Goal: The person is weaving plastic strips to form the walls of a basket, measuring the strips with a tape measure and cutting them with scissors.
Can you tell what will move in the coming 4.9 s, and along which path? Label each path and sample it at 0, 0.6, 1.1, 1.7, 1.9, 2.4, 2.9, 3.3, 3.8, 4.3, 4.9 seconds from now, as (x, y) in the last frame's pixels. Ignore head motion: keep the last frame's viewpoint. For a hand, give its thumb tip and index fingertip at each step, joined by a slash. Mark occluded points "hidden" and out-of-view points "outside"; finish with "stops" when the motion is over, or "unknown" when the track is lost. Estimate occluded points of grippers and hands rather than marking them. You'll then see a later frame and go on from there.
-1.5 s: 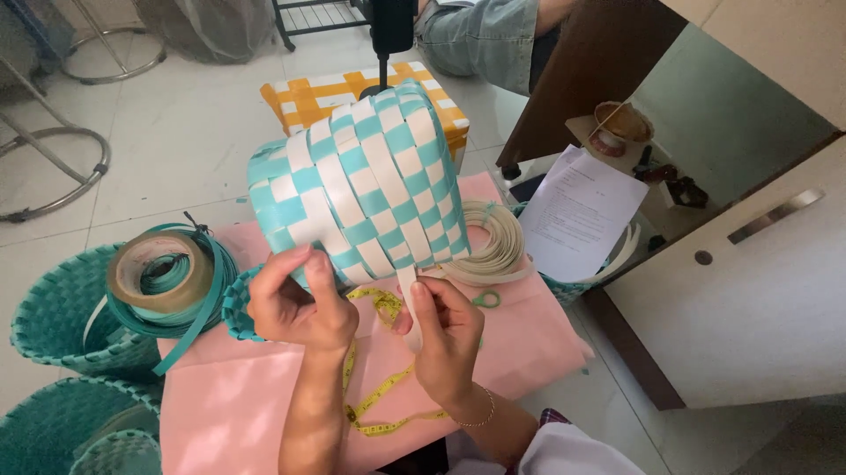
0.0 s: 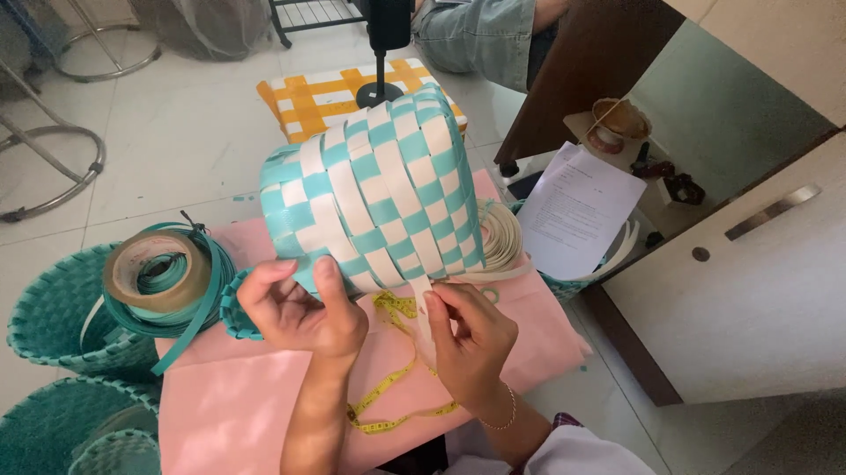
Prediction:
teal and white woven basket: (370, 193) (377, 190) (342, 214) (334, 220) (337, 219) (354, 245) (362, 235) (357, 209) (334, 217) (341, 220) (364, 212)
white plastic strip: (424, 311) (430, 307) (399, 333) (382, 323) (376, 322) (419, 245) (445, 314) (455, 311) (427, 292) (425, 297) (417, 290)
left hand: (319, 266)/(285, 268) (333, 263)/(320, 273) (313, 255)/(301, 262) (323, 237)/(326, 236) (328, 237)/(335, 236) (342, 250)/(351, 243) (335, 260)/(332, 264) (354, 311)/(334, 347) (365, 373)/(356, 335) (356, 332)/(371, 364) (364, 314)/(366, 309)
right hand: (429, 298)/(431, 289) (432, 290)/(428, 289) (390, 273)/(386, 268) (382, 253)/(388, 259) (387, 252)/(394, 252) (477, 180)/(470, 195) (504, 343)/(494, 326) (460, 325)/(452, 341) (433, 303)/(422, 323) (431, 304)/(425, 330) (431, 306)/(427, 334)

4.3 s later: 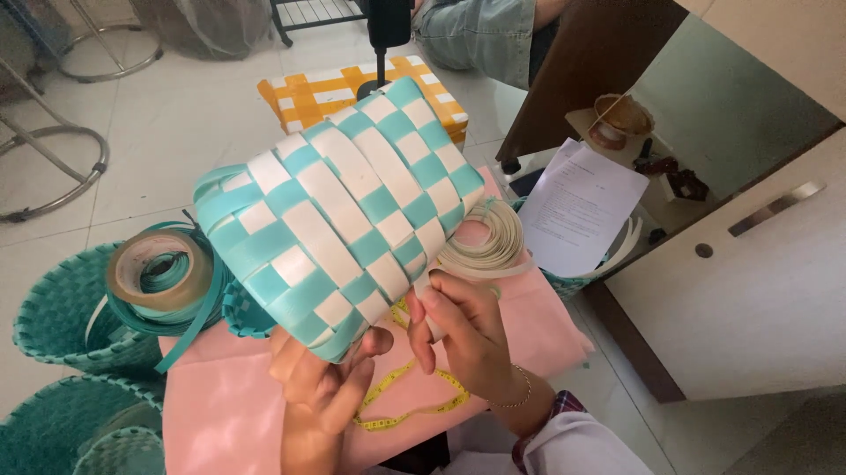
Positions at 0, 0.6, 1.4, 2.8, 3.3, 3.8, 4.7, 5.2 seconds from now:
teal and white woven basket: (338, 214) (361, 205) (412, 274) (335, 171) (347, 174) (350, 174) (336, 183) (352, 187)
white plastic strip: (423, 290) (415, 284) (438, 181) (400, 238) (406, 242) (407, 248) (409, 253) (412, 256)
left hand: (354, 326)/(370, 357) (363, 308)/(364, 303) (388, 211)/(365, 172) (372, 227)/(286, 215) (382, 234)/(308, 230) (385, 243)/(315, 233) (384, 254)/(350, 282) (392, 256)/(344, 280)
right hand: (429, 298)/(424, 324) (429, 299)/(425, 327) (451, 187)/(438, 214) (405, 242)/(387, 269) (411, 245)/(394, 277) (409, 249)/(405, 283) (415, 255)/(406, 259) (422, 253)/(409, 285)

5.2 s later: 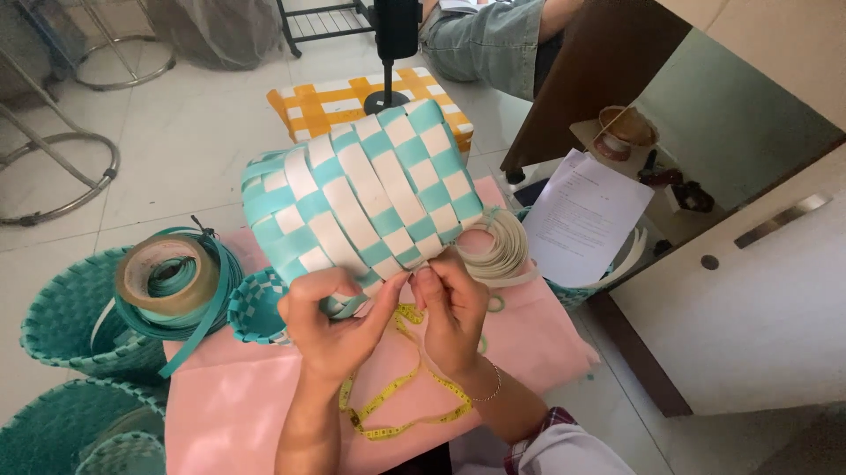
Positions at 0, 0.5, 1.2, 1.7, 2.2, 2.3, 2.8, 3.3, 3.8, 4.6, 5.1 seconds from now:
teal and white woven basket: (361, 201) (359, 197) (346, 220) (358, 230) (323, 204) (313, 205) (312, 253) (294, 263) (298, 254) (327, 248) (358, 193)
white plastic strip: (418, 267) (414, 276) (396, 298) (447, 269) (423, 272) (423, 268) (431, 294) (422, 289) (406, 293) (416, 298) (408, 239)
left hand: (398, 267)/(352, 289) (393, 266)/(343, 271) (379, 268)/(354, 264) (382, 281)/(367, 268) (376, 274)/(376, 304) (382, 265)/(390, 305) (385, 257)/(383, 292) (313, 291)/(307, 314) (305, 298)/(296, 320) (387, 256)/(364, 293) (389, 255)/(360, 296)
right hand: (427, 264)/(414, 295) (413, 255)/(417, 258) (392, 260)/(392, 264) (439, 227)/(433, 238) (469, 277)/(438, 282) (462, 272)/(430, 288) (441, 289)/(438, 292) (430, 289)/(431, 305) (412, 296)/(421, 297) (420, 298)/(428, 300) (424, 238)/(469, 197)

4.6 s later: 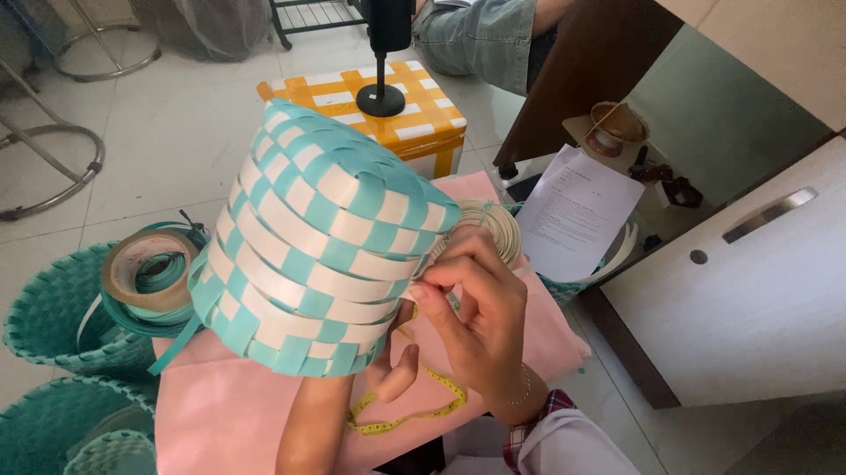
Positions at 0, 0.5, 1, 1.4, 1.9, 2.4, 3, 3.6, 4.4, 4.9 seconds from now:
teal and white woven basket: (317, 240) (349, 184) (365, 207) (371, 213) (369, 257) (348, 256) (350, 248) (355, 257) (358, 245) (378, 255)
white plastic strip: (410, 290) (400, 231) (417, 245) hidden hidden hidden hidden hidden hidden hidden
left hand: (379, 249)/(356, 286) (381, 248)/(352, 289) (382, 266)/(387, 281) (389, 269)/(419, 286) (353, 299)/(362, 246) (343, 254)/(320, 191) (323, 262)/(269, 226) (351, 264)/(286, 226) (379, 290)/(314, 255) (372, 287)/(336, 268)
right hand: (413, 290)/(422, 292) (418, 229)/(463, 188) (411, 267)/(447, 182) (427, 233)/(458, 189) (408, 222)/(393, 180) (383, 236)/(377, 197) (411, 227)/(396, 206) (392, 260)/(406, 207) (454, 254)/(452, 243) (604, 267)/(618, 271)

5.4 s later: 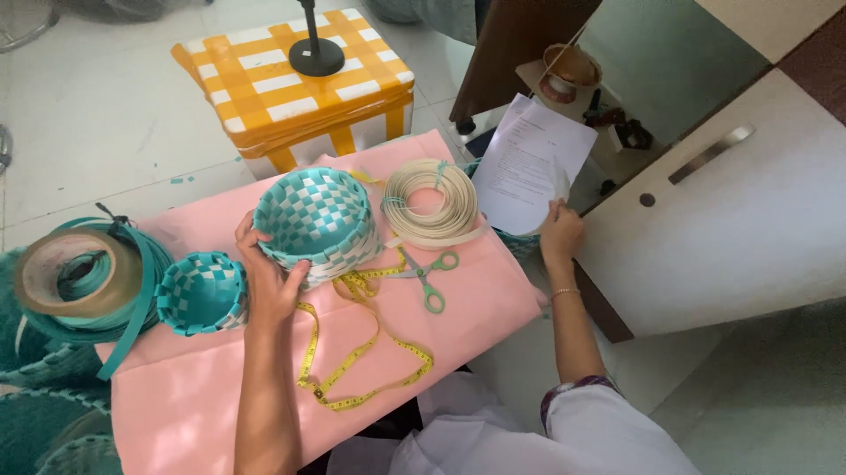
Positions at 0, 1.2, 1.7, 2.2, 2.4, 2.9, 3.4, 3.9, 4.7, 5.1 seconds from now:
teal and white woven basket: (315, 224) (327, 249) (314, 242) (317, 243) (318, 243) (319, 246) (318, 246) (316, 245) (323, 238) (325, 239)
white plastic strip: (559, 185) (402, 213) (387, 253) (390, 253) (391, 254) (401, 251) (400, 251) (395, 249) (402, 255) (402, 262)
left hand: (311, 259)/(271, 242) (278, 230)/(269, 222) (256, 227)/(257, 230) (266, 228)/(260, 229) (267, 229)/(259, 232) (275, 229)/(257, 231) (277, 229)/(258, 231) (274, 228)/(255, 230) (330, 240)/(255, 201) (316, 243)/(255, 201)
right hand: (555, 201)/(560, 204) (425, 224)/(409, 213) (398, 251)/(393, 252) (380, 252)/(379, 250) (382, 251)/(380, 252) (383, 252)/(387, 257) (382, 252)/(394, 257) (378, 241)/(391, 255) (382, 251)/(389, 258) (389, 256)/(393, 260)

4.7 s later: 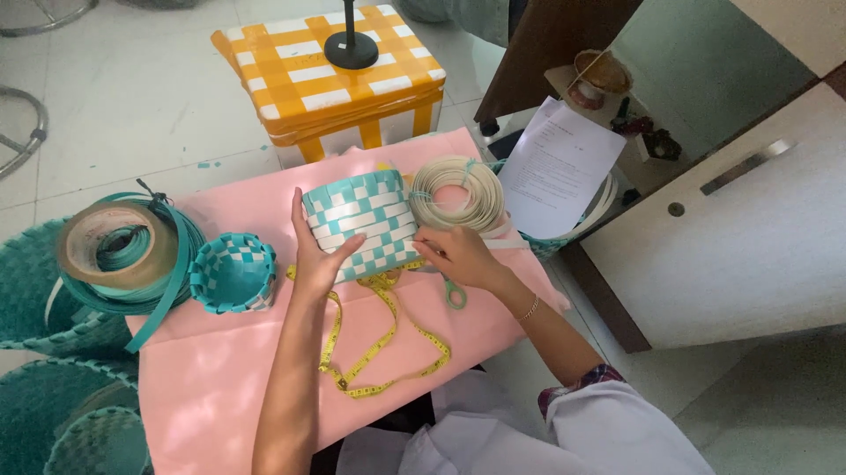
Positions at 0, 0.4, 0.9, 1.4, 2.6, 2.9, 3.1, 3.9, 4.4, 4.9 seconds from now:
white plastic strip: (436, 248) (437, 255) (498, 251) (500, 251) (492, 240) (487, 248) (496, 248) (495, 241) stops

